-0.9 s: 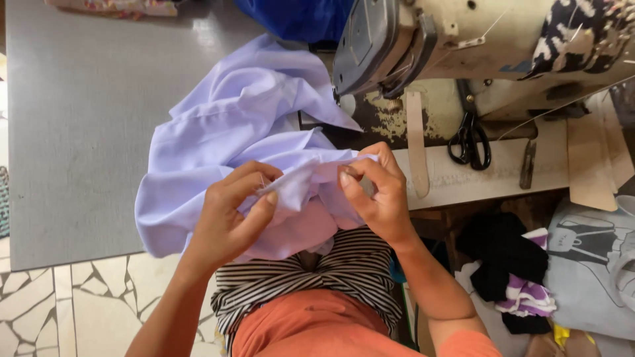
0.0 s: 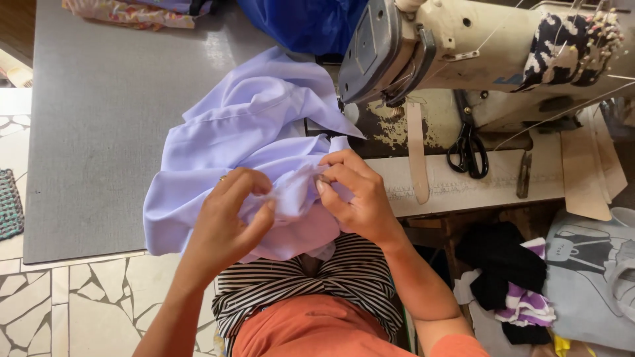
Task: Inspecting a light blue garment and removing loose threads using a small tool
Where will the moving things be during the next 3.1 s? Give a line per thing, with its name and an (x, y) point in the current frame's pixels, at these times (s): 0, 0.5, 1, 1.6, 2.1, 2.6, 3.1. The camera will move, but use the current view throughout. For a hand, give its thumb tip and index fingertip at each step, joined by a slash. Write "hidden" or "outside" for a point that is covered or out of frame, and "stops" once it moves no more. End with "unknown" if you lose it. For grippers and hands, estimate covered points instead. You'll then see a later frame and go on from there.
left hand: (274, 202)/(269, 197) (330, 209)/(308, 190) (304, 183)/(304, 182) (294, 179)/(297, 181) (298, 189)/(300, 188) (303, 193)/(303, 189) (302, 193)/(307, 191)

